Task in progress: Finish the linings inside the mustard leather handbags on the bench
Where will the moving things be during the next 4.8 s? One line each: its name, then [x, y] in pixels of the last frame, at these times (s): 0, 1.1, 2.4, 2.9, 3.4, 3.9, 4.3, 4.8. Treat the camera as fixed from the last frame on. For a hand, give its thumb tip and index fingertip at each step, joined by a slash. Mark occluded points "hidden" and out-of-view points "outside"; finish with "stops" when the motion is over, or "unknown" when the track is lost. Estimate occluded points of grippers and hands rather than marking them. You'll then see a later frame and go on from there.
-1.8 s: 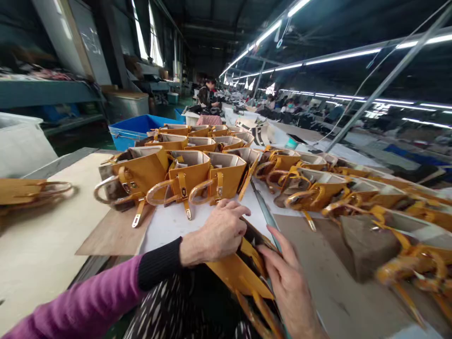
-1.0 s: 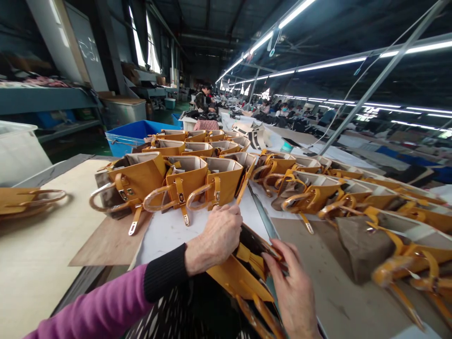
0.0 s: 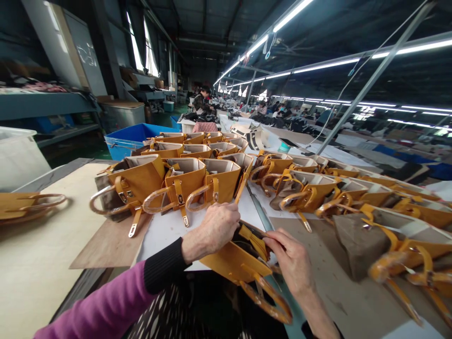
left hand: [236, 222]/[233, 228] [235, 219]/[233, 225] [218, 229]/[231, 225] [234, 231]/[240, 230] [236, 226]/[232, 230] [227, 222]/[230, 218] [232, 214]/[239, 210] [222, 214]/[236, 209]
right hand: [266, 237]/[263, 244] [264, 234]/[260, 236] [258, 235]/[260, 247] [259, 230]/[265, 246] [249, 224]/[253, 230] [248, 223]/[250, 229] [250, 225]/[250, 228] [251, 225]/[252, 234]

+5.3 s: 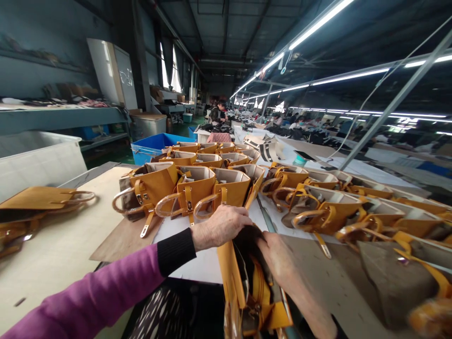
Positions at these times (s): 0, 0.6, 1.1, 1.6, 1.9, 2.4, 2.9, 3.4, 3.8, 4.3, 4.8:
mustard leather handbag with brown lining: [249, 278] [250, 282] [249, 283] [248, 282] [251, 279] [251, 277] [250, 274] [228, 259] [227, 263] [226, 255] [226, 254]
left hand: [244, 226]/[251, 232] [249, 227]/[256, 234] [250, 228]/[252, 234] [246, 229]/[247, 239] [246, 223]/[250, 230] [240, 227]/[249, 224] [240, 222]/[242, 227] [240, 223]/[244, 219] [223, 226]/[237, 218] [236, 215]/[242, 220] [239, 217]/[246, 222]
right hand: [260, 237]/[258, 247] [260, 236]/[258, 243] [259, 237]/[258, 243] [258, 237]/[257, 243] [257, 237]/[258, 247] [260, 229]/[256, 237] [258, 226]/[256, 233] [255, 231]/[254, 239] stops

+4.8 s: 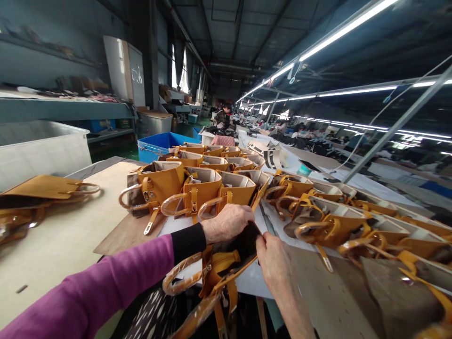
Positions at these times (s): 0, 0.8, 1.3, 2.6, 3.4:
mustard leather handbag with brown lining: [231, 259] [233, 261] [232, 261] [236, 272] [238, 273]
left hand: [246, 223]/[252, 228] [249, 226]/[249, 233] [246, 222]/[248, 228] [249, 229]/[252, 229] [251, 238]/[253, 241]

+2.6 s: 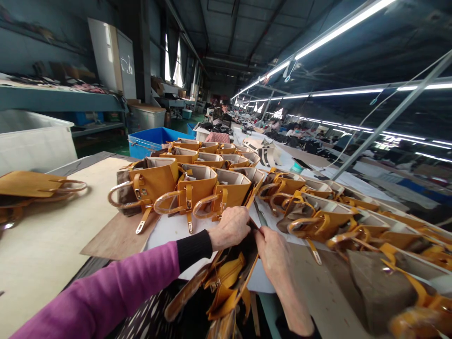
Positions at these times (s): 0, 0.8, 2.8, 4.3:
left hand: [245, 227]/[247, 227] [247, 236]/[249, 238] [251, 228]/[260, 234] [251, 227]/[261, 217]

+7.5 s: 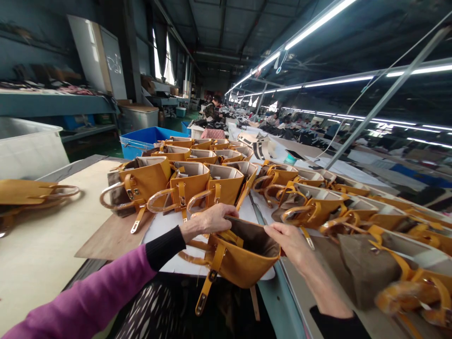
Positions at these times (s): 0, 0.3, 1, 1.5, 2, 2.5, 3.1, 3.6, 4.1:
left hand: [231, 226]/[240, 225] [245, 222]/[241, 228] [243, 221]/[241, 228] [239, 218]/[236, 228] [231, 223]/[231, 226] [229, 224]/[229, 228] [233, 226]/[231, 229] [227, 222]/[225, 231] [224, 221]/[223, 231]
right hand: [265, 228]/[268, 240] [267, 228]/[275, 242] [260, 225]/[266, 238] [245, 224]/[245, 234] [245, 224]/[247, 236] [234, 221]/[233, 232] [233, 220]/[235, 232] [265, 230]/[271, 246] [260, 232]/[266, 235]

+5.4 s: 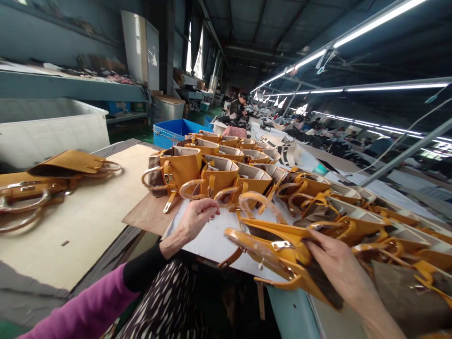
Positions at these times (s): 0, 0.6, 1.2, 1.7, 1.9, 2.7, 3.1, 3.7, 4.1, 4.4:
mustard leather handbag with brown lining: [291, 258] [318, 279] [247, 247] [243, 251] [244, 242] [244, 239] [246, 243] [242, 241] stops
left hand: [215, 210]/[220, 214] [256, 246]/[258, 257] [225, 212]/[236, 210] [230, 208]/[239, 211] [223, 209]/[233, 213] [233, 205]/[243, 206] [253, 214]/[256, 219] [246, 209]/[243, 212] stops

